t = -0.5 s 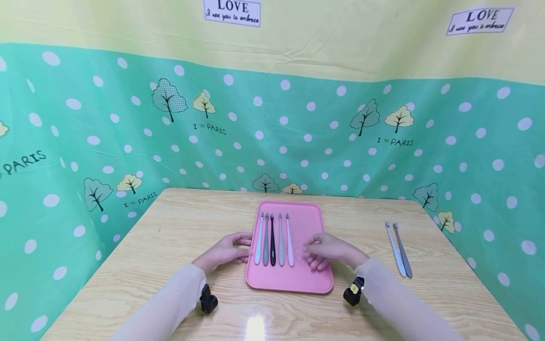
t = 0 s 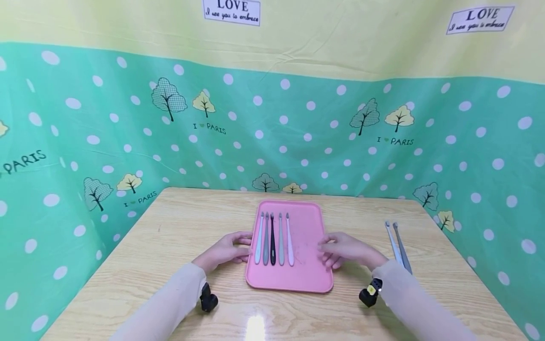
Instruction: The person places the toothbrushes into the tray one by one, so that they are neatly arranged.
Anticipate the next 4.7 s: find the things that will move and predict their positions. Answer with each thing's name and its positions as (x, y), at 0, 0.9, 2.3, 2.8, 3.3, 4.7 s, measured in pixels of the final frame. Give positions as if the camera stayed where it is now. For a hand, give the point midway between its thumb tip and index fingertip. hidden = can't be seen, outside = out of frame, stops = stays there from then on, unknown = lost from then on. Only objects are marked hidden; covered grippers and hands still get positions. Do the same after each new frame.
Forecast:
light blue toothbrush: (396, 249) (396, 249) (395, 248) (394, 249) (387, 247) (363, 240)
right hand: (316, 250) (357, 249) (398, 255) (395, 256) (389, 257) (364, 250)

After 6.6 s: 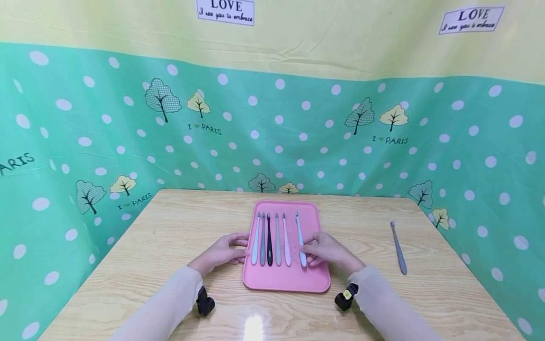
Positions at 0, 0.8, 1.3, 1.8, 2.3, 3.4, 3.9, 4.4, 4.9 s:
right hand: (298, 249) (293, 251) (292, 250) (293, 248) (292, 248) (297, 246) (310, 240) (331, 238) (352, 241)

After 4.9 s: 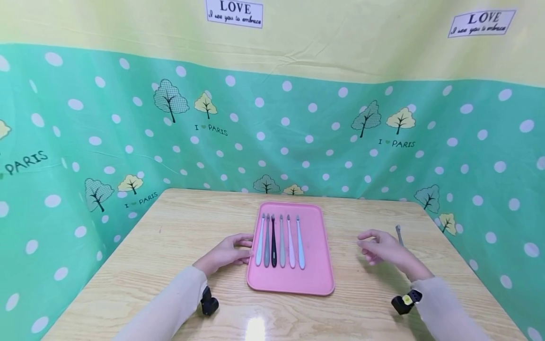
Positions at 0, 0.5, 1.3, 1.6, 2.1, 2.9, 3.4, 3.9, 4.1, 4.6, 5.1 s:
gray toothbrush: (401, 240) (401, 240) (401, 240) (404, 252) (405, 253) (405, 253) (405, 253) (405, 253) (400, 251) (381, 244) (365, 242)
right hand: (357, 243) (379, 245) (408, 255) (408, 259) (408, 260) (403, 264) (403, 265) (402, 264) (398, 262) (380, 259) (363, 254)

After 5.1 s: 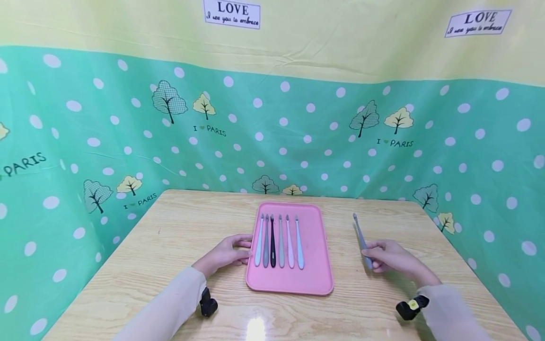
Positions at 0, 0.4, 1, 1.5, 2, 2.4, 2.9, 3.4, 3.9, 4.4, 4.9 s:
gray toothbrush: (362, 242) (349, 240) (332, 243) (322, 242) (314, 243) (312, 243) stops
right hand: (362, 254) (347, 253) (332, 254) (321, 253) (313, 253) (310, 254) stops

